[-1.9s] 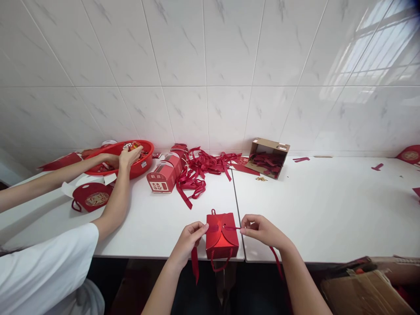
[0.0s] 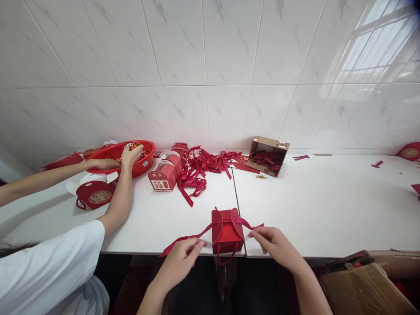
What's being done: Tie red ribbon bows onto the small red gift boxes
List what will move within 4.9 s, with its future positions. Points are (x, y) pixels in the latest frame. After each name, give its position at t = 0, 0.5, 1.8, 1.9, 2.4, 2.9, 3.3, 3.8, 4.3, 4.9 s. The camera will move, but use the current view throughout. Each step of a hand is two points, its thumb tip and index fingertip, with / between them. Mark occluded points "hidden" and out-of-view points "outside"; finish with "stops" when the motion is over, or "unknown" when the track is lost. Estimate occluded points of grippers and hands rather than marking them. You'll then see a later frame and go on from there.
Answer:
red satin ribbon: (227, 220) (227, 219) (236, 220) (236, 219) (236, 222) (237, 222) (232, 187) (225, 195) (230, 198) (228, 221)
left hand: (202, 243)/(205, 247) (190, 225)/(194, 217) (207, 178)/(211, 173) (208, 176)/(214, 171) (213, 173)/(217, 165) (215, 173)/(221, 173) (236, 193)/(220, 181) (220, 192)/(218, 176) (204, 196)/(203, 186) (189, 222)/(187, 220)
right hand: (253, 230)/(251, 239) (255, 217)/(251, 214) (257, 178)/(253, 184) (255, 174)/(251, 179) (256, 173)/(252, 173) (255, 170)/(251, 175) (236, 194)/(227, 190) (238, 198)/(225, 199) (262, 198)/(255, 195) (282, 216)/(281, 210)

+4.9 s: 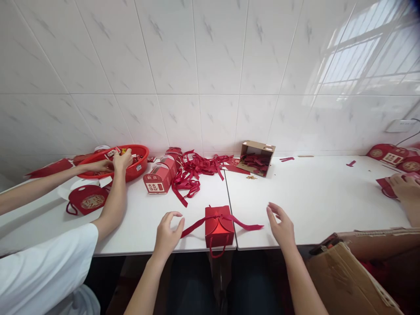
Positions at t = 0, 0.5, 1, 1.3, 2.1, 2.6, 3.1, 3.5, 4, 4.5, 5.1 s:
red satin ribbon: (219, 217) (219, 218) (219, 218) (220, 218) (222, 212) (218, 216) (213, 212) (224, 204) (220, 211) (215, 213) (215, 214)
left hand: (183, 219)/(181, 218) (208, 217)/(203, 213) (207, 217)/(201, 214) (205, 216)/(205, 214) (219, 208)/(220, 214) (207, 215)/(206, 220) (213, 212)/(206, 229) (224, 193)/(229, 198) (214, 214)/(214, 218) (213, 217)/(214, 217) (211, 215)/(214, 215)
right hand: (267, 209)/(266, 205) (229, 213)/(228, 205) (231, 215)/(235, 218) (240, 212)/(242, 226) (223, 216)/(220, 211) (222, 214)/(217, 218) (216, 215)/(212, 218) (216, 215)/(218, 228) (217, 213)/(221, 228) (218, 214)/(216, 213) (218, 218)/(215, 220)

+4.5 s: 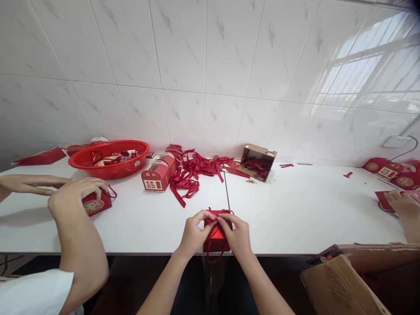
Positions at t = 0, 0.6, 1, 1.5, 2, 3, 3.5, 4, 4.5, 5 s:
red satin ribbon: (217, 216) (216, 217) (218, 213) (219, 222) (217, 222) (215, 225) (217, 226) (217, 223) (219, 226) (221, 225)
left hand: (214, 220)/(215, 221) (212, 218)/(216, 218) (218, 221)/(219, 218) (215, 220)/(218, 221) (213, 222)/(216, 222) (212, 223)/(210, 222) (216, 228)/(213, 229) (218, 220)/(212, 221) (221, 223)/(218, 223) (221, 224)/(212, 226)
right hand: (220, 218)/(217, 217) (219, 221)/(216, 224) (220, 218)/(216, 220) (234, 229)/(232, 224) (222, 219)/(216, 217) (227, 229)/(210, 234) (228, 229)/(210, 236) (228, 229)/(210, 235) (228, 225)/(224, 230) (228, 220)/(235, 220)

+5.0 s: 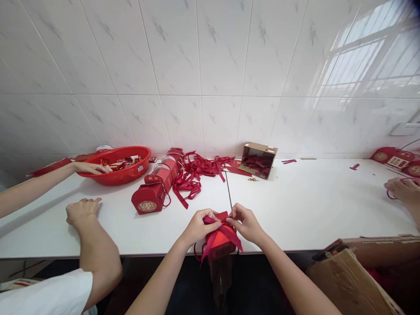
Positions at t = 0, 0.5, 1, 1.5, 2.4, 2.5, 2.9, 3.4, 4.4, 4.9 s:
small red gift box: (220, 237) (221, 238) (224, 239) (225, 240) (224, 239) (224, 238) (225, 236) (223, 240) (220, 242) (231, 235)
red satin ribbon: (221, 224) (221, 224) (223, 225) (220, 221) (218, 223) (219, 222) (221, 222) (220, 224) (217, 225) (231, 220)
left hand: (221, 223)/(213, 225) (221, 227)/(220, 221) (223, 225)/(219, 225) (218, 222)/(212, 220) (220, 219)/(211, 222) (219, 219)/(215, 219) (222, 221)/(215, 218) (220, 224)/(213, 221) (191, 210)/(197, 209) (198, 221)/(196, 218)
right hand: (228, 219)/(236, 218) (231, 217)/(238, 218) (229, 218)/(231, 222) (224, 220)/(223, 216) (219, 226)/(219, 227) (220, 223)/(220, 222) (232, 219)/(232, 221) (232, 214)/(233, 221) (239, 259)/(234, 212) (235, 247)/(241, 212)

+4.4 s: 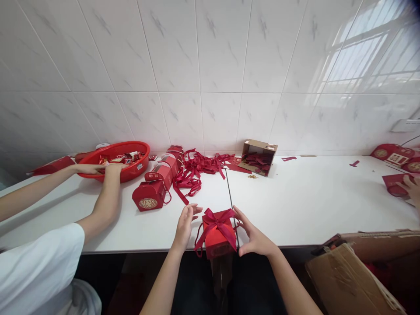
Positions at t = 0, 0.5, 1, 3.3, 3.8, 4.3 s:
small red gift box: (219, 236) (232, 230) (322, 172) stops
red satin ribbon: (217, 221) (231, 216) (324, 164) stops
red satin ribbon: hidden hidden hidden (229, 259) (246, 253) (245, 256)
left hand: (191, 207)/(197, 206) (198, 218)/(196, 214) (198, 219)/(198, 215) (202, 282)/(198, 287) unknown
right hand: (238, 254)/(234, 208) (235, 242)/(241, 209) (278, 219)/(289, 214) (239, 251)/(236, 250) (262, 239)/(262, 237) (271, 237)/(271, 237)

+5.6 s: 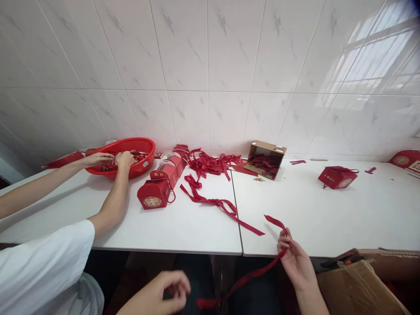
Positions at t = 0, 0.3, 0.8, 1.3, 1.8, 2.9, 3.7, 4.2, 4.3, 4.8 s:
red satin ribbon: (269, 265) (274, 244) (259, 236) (231, 257) (233, 269) (239, 247) (233, 230) (225, 235) (226, 234) (222, 222)
small red gift box: (154, 194) (154, 194) (154, 194) (154, 194) (154, 194) (153, 194) (217, 234) (220, 232) (220, 232) (218, 235)
loose tangle of red ribbon: (217, 204) (214, 201) (189, 178) stops
left hand: (186, 301)/(186, 296) (216, 217)/(218, 208) (237, 216)/(242, 220) (232, 244)/(231, 250) (234, 252)/(235, 259) (164, 198)/(142, 192) (207, 231)/(216, 209) (218, 231)/(225, 229) (219, 230)/(224, 231) (211, 218)/(215, 208)
right hand: (287, 239)/(286, 228) (281, 249)/(276, 235) (266, 255)/(267, 237) (254, 264)/(246, 246) (241, 260)/(239, 261) (242, 246)/(238, 254) (233, 225)/(235, 239) (229, 226)/(232, 239) (228, 227)/(231, 239) (225, 216)/(221, 221)

